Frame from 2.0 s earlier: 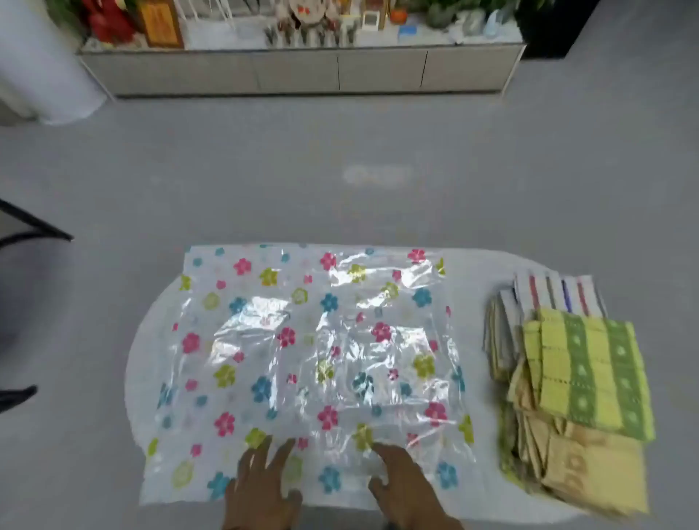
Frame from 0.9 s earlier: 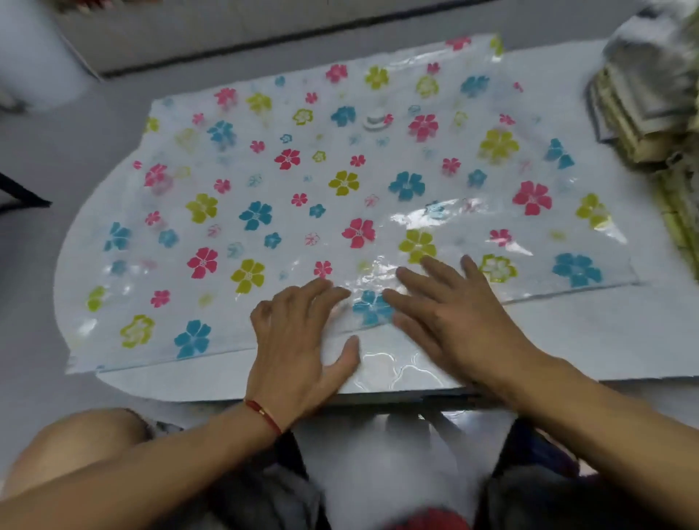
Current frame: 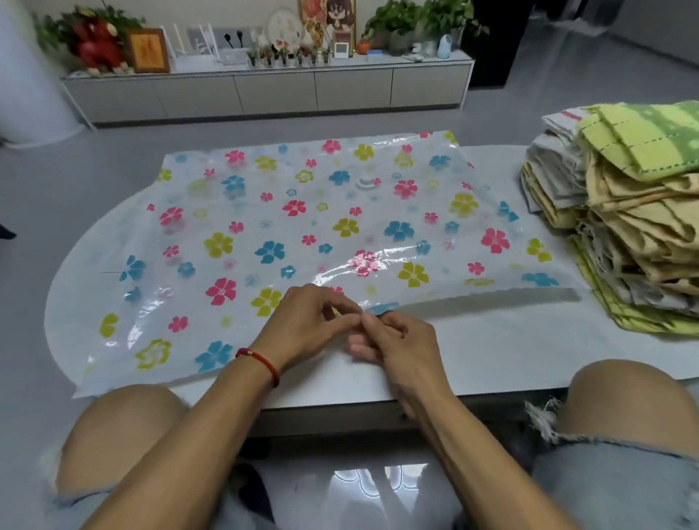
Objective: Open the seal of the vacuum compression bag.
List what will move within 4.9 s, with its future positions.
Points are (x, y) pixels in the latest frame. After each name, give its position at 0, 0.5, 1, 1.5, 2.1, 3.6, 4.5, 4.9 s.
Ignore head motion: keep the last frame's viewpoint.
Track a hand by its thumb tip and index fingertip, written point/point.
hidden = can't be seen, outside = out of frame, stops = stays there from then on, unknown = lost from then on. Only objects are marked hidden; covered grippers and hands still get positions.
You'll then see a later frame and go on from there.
flower-printed vacuum bag: (328, 235) (322, 234) (324, 234) (322, 235) (327, 233) (307, 241) (314, 245) (322, 250)
left hand: (360, 314)/(364, 311) (349, 303)/(349, 310) (354, 303)/(353, 306) (352, 304)/(352, 320) (346, 316)/(360, 318) (356, 340)/(349, 264) (337, 319)/(349, 269) (293, 308)/(321, 284)
right hand: (364, 311)/(357, 322) (368, 318)/(357, 324) (367, 308)/(359, 325) (368, 317)/(367, 337) (378, 333)/(371, 350) (488, 308)/(481, 273) (387, 363)/(383, 324) (344, 357)/(338, 343)

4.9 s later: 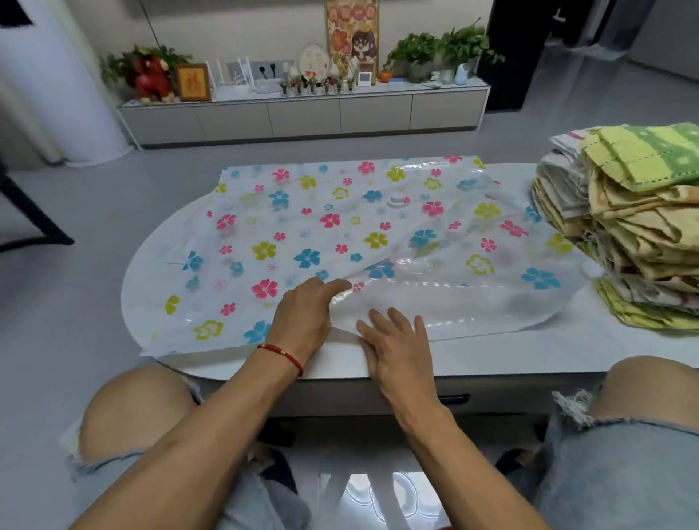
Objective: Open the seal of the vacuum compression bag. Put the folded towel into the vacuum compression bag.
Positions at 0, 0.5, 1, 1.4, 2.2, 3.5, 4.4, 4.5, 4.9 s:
flower-printed vacuum bag: (349, 249) (361, 245) (364, 244) (368, 250) (374, 249) (324, 249) (344, 241) (333, 243) (351, 225)
green and yellow checked towel: (647, 153) (647, 153) (647, 153) hidden hidden outside (653, 157) (595, 190) (416, 205)
left hand: (325, 296)/(348, 277) (320, 302)/(335, 274) (281, 257)/(292, 244) (250, 278)/(273, 272) (205, 249)/(228, 234) (414, 221)/(411, 164) (418, 192)/(415, 133) (415, 187)/(415, 125) (417, 175)/(430, 100)
right hand: (366, 343)/(361, 331) (323, 308)/(317, 315) (318, 322)/(313, 325) (315, 343)/(308, 347) (298, 368)/(290, 355) (621, 166)/(607, 170) (675, 119)/(640, 110) (619, 152)/(584, 131) (428, 210)/(427, 198)

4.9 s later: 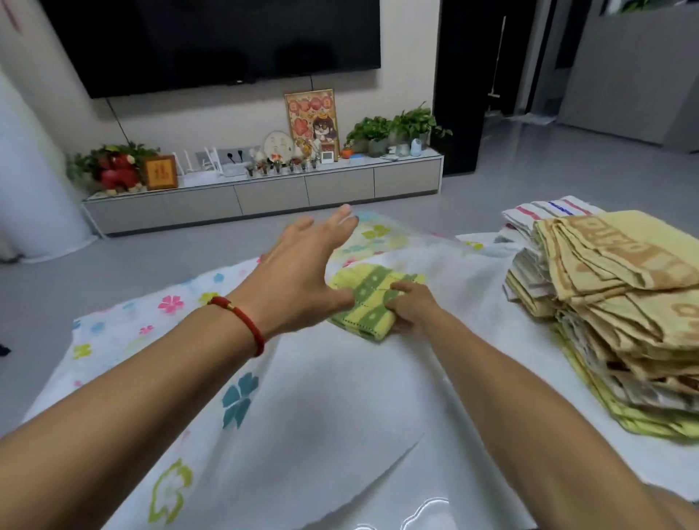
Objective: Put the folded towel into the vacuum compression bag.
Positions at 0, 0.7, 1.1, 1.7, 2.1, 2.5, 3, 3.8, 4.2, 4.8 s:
flower-printed vacuum bag: (278, 361) (279, 363) (275, 347) (289, 356) (219, 411) (232, 392) (221, 386) (251, 396) (283, 391) (262, 405)
green and yellow checked towel: (374, 297) (355, 283) stops
yellow towel with orange lettering: (623, 251) (623, 251) (628, 255) (637, 272) (539, 444) (301, 297) (279, 309) (261, 327) stops
yellow towel with orange lettering: (644, 311) (644, 311) (644, 311) (644, 311) (644, 311) (644, 311) (644, 311) (644, 311) (652, 299) (530, 423)
left hand: (353, 291)/(358, 208) (352, 304)/(358, 224) (338, 401)/(339, 340) (305, 381)/(300, 324) (289, 383)/(278, 315) (258, 323)/(271, 237) (234, 322)/(251, 233) (310, 346)/(307, 267) (334, 350)/(322, 278) (331, 361)/(328, 282)
right hand: (387, 301)/(386, 285) (385, 312)/(372, 303) (655, 242)/(633, 234) (659, 252)/(613, 233) (523, 376)/(478, 331) (301, 293)/(294, 290) (264, 333)/(265, 321) (526, 332)/(506, 328) outside (538, 348)/(478, 340)

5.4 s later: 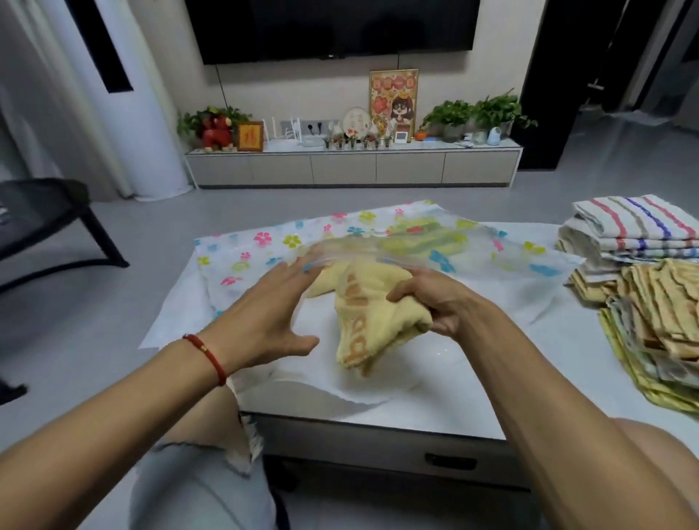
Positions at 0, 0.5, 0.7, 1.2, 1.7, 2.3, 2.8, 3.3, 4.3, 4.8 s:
flower-printed vacuum bag: (333, 284) (369, 273) (363, 273) (363, 274) (365, 280) (345, 297) (342, 303) (342, 306) (364, 253) (368, 273)
yellow towel with orange lettering: (374, 311) (277, 285) (278, 282) (281, 274) (276, 275) (247, 282) stops
yellow towel with orange lettering: (664, 301) (664, 301) (664, 301) (664, 301) (664, 301) (664, 301) outside outside (426, 237) (418, 235)
left hand: (321, 341)/(343, 257) (302, 306)/(304, 210) (296, 311)/(295, 219) (288, 309)/(285, 227) (288, 309)/(290, 231) (358, 315)/(356, 279) (436, 345)/(428, 318) (432, 316)/(429, 275) (421, 183)/(426, 136) (428, 225)/(429, 205)
right hand: (388, 300)/(368, 271) (265, 303)/(278, 291) unknown

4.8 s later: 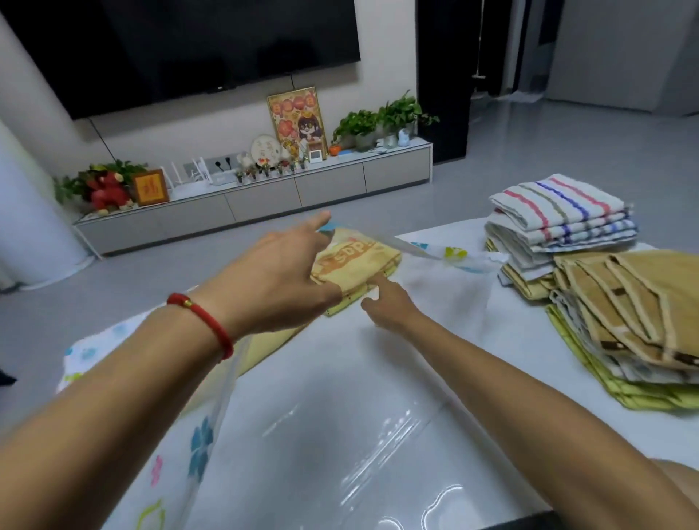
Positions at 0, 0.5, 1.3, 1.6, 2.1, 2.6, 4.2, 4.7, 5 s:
flower-printed vacuum bag: (273, 372) (280, 398) (228, 427) (239, 412) (244, 386) (246, 425) (209, 433) (230, 396) (222, 405)
tan towel with brown trim: (639, 301) (633, 293) (435, 415) (269, 378) (263, 317) (202, 359) stops
white towel with red and blue stripes: (617, 361) (617, 361) (617, 361) (617, 361) (617, 361) (617, 361) (326, 367) (203, 307) (179, 334)
left hand: (335, 286)/(334, 254) (358, 328)/(361, 274) (238, 406)/(244, 330) (220, 342)/(224, 260) (207, 314)/(211, 230) (314, 370)/(326, 290) (160, 481)/(161, 367) (110, 389)/(126, 330) (104, 409)/(124, 333)
right hand: (366, 303)/(367, 285) outside (451, 397)/(415, 359) (274, 335)/(263, 320) (260, 322)/(279, 296) (403, 390)/(389, 394) (312, 374)/(286, 321) (137, 333)/(159, 308) unknown

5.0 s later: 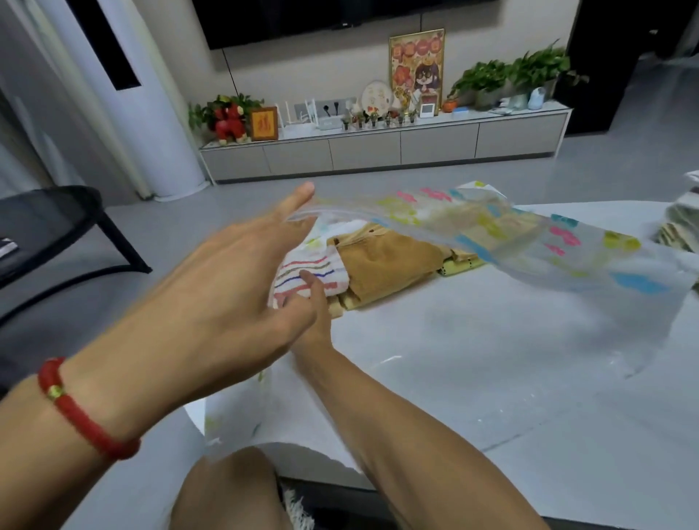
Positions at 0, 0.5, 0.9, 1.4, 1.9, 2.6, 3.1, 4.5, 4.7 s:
flower-printed vacuum bag: (426, 317) (418, 325) (400, 329) (426, 324) (450, 348) (443, 335) (438, 335) (424, 322) (427, 314)
tan towel with brown trim: (388, 266) (386, 267) (419, 261) (419, 261) (419, 261) (419, 261) (419, 261) hidden hidden
white towel with red and blue stripes: (296, 260) (258, 292) (258, 292) (258, 292) (258, 292) (258, 292) (258, 292) hidden hidden
white towel with green stripes: outside outside outside outside outside (607, 301) outside stops
green and yellow checked towel: outside outside outside outside outside outside outside (521, 345) (534, 269)
left hand: (323, 291)/(339, 227) (328, 315)/(348, 241) (401, 326)/(401, 280) (543, 357)/(538, 327) (571, 297)/(570, 228) (582, 245)/(575, 179) (578, 291)/(567, 244) (536, 202)/(517, 162) (531, 195)/(513, 156)

